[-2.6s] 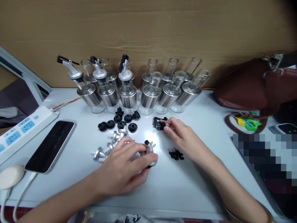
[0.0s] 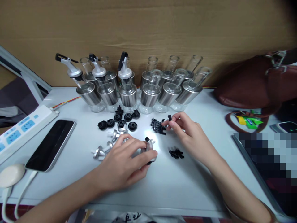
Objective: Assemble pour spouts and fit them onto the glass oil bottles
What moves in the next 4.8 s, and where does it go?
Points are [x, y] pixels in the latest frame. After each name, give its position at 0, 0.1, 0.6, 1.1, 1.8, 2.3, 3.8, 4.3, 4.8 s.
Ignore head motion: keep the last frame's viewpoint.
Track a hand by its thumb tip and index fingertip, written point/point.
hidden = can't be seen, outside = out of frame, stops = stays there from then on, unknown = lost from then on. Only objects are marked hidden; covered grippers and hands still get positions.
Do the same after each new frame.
silver pour spout with black stopper: [150, 150] [152, 149] [152, 147] [153, 147] [161, 170] [161, 173] [162, 173] [164, 176] [161, 169]
black spout lever: [167, 120] [165, 124] [156, 133] [153, 137] [170, 164] [170, 169] [169, 160] [169, 163] [160, 149]
left hand: [145, 158]/[154, 156] [147, 158]/[156, 154] [147, 155]/[154, 151] [149, 157]/[154, 152] [157, 170]/[164, 175] [161, 174]/[165, 173] [153, 172]/[165, 171] [155, 174]/[169, 170] [150, 170]/[161, 166]
right hand: [169, 122]/[172, 126] [167, 126]/[171, 129] [159, 137]/[162, 140] [156, 143]/[161, 145] [178, 171]/[157, 171] [177, 183]/[161, 179] [179, 168]/[153, 168] [185, 184]/[156, 172] [167, 164]/[154, 167]

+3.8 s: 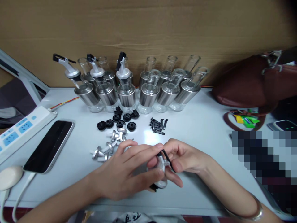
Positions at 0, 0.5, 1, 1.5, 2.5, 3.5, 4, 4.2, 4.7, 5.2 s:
silver pour spout with black stopper: [161, 173] [162, 176] [159, 168] [164, 170] [150, 154] [198, 143] [224, 136] [233, 125] [207, 125] [178, 134]
black spout lever: [167, 159] [167, 162] [158, 148] [149, 157] [139, 146] [183, 143] [202, 125] [242, 102] [216, 103] [188, 114]
glass oil bottle with steel sleeve: [148, 95] [148, 95] [148, 95] [148, 95] [148, 95] [148, 95] [152, 96] [161, 91] [166, 188] [162, 187]
left hand: [152, 172]/[164, 171] [154, 173]/[168, 170] [149, 170]/[159, 166] [153, 171]/[145, 152] [135, 146]/[135, 152] [144, 99]/[142, 69] [155, 79]/[155, 58] [167, 75]/[161, 54] [175, 158]/[162, 127] [172, 158]/[161, 122]
right hand: [177, 167]/[152, 168] [183, 183]/[155, 171] [165, 163]/[152, 167] [151, 150]/[157, 176] [163, 165]/[146, 153] [203, 117]/[188, 141] [251, 125]/[214, 133] [237, 133]/[237, 124] [226, 160]/[204, 120] [174, 165]/[188, 124]

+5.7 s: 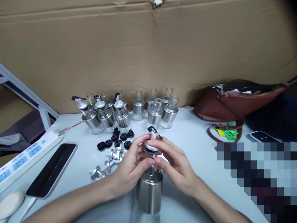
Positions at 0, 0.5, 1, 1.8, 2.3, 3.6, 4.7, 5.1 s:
silver pour spout with black stopper: [152, 144] [151, 144] [151, 144] [150, 151] [141, 102] stops
black spout lever: [154, 131] [152, 130] [152, 131] [149, 138] [139, 90] [141, 95] stops
glass oil bottle with steel sleeve: [150, 192] [151, 192] [151, 190] [148, 196] [142, 128] [139, 118] stops
left hand: [152, 160]/[150, 138] [154, 161]/[147, 142] [154, 159]/[146, 145] [154, 161]/[143, 155] [149, 110]/[134, 106] [135, 121]/[136, 108] [125, 161]/[131, 164] [128, 168]/[135, 169]
right hand: [154, 159]/[147, 144] [154, 161]/[151, 143] [153, 157]/[149, 142] [154, 162]/[148, 151] [175, 135]/[172, 130] [163, 134]/[161, 133] [148, 151]/[144, 153] [143, 161]/[139, 159]

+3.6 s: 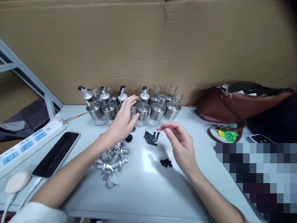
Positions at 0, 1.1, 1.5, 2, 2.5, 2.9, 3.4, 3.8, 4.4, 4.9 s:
silver pour spout body: hidden [133, 153] [137, 156] [141, 156] [141, 162] stops
small black spout tip: hidden hidden hidden hidden hidden [155, 154] [149, 151] [149, 154] [149, 154] [150, 157]
left hand: [139, 114]/[141, 102] [126, 151]/[132, 154] [129, 157]/[136, 158] [139, 168]/[143, 159] [142, 165]/[141, 170] [139, 164]/[142, 167] [140, 167]/[144, 166] [141, 167]/[142, 172] [143, 168]/[137, 175] [143, 169]/[139, 179]
right hand: [165, 128]/[163, 128] [148, 143]/[145, 145] [143, 152]/[139, 150] [147, 148]/[143, 148] [159, 158]/[159, 161] [153, 150]/[155, 155] [145, 145]/[151, 152] [144, 147]/[151, 156] [149, 149]/[147, 155] [148, 153]/[135, 153]

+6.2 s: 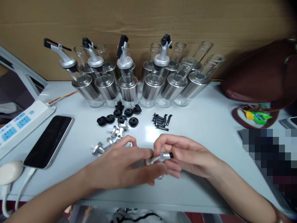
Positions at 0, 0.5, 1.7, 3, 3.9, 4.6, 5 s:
silver pour spout body: [158, 159] [159, 164] [168, 136] [167, 131] [162, 145] [158, 148] [156, 150]
black ribbed stopper: [120, 106] [120, 106] [120, 106] [122, 114] [147, 145] [146, 149] [145, 151]
left hand: [160, 168]/[155, 173] [160, 172]/[154, 171] [123, 118]/[124, 112] [120, 117]/[119, 110] [142, 151]/[142, 138] [145, 156]/[149, 147] [146, 156]/[147, 149]
right hand: [172, 152]/[157, 156] [175, 163]/[162, 160] [175, 129]/[176, 132] [174, 128]/[168, 127] [165, 146]/[170, 144] [159, 148]/[166, 148] [156, 150]/[166, 151]

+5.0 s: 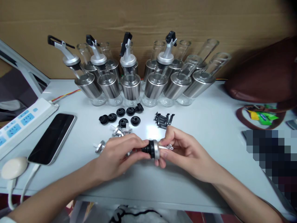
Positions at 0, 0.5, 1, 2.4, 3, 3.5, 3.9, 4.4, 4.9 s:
silver pour spout body: [158, 149] [156, 151] [152, 142] [155, 150] [152, 153] [150, 157] [150, 158] [151, 146] [152, 141]
black ribbed stopper: [148, 149] [148, 151] [146, 144] [156, 158] [153, 160] [151, 163] [151, 163] [152, 152] [153, 149]
left hand: [148, 155]/[150, 148] [150, 157]/[153, 152] [150, 153]/[148, 144] [150, 163]/[154, 139] [146, 168]/[156, 144] [142, 170]/[152, 159] [143, 169]/[152, 162] [145, 160]/[148, 138] [154, 158]/[155, 141]
right hand: [159, 149]/[169, 150] [157, 151]/[165, 152] [155, 144]/[152, 137] [160, 167]/[151, 150] [160, 172]/[152, 157] [163, 174]/[163, 167] [162, 173]/[160, 166] [152, 159]/[151, 152] [154, 153]/[161, 152]

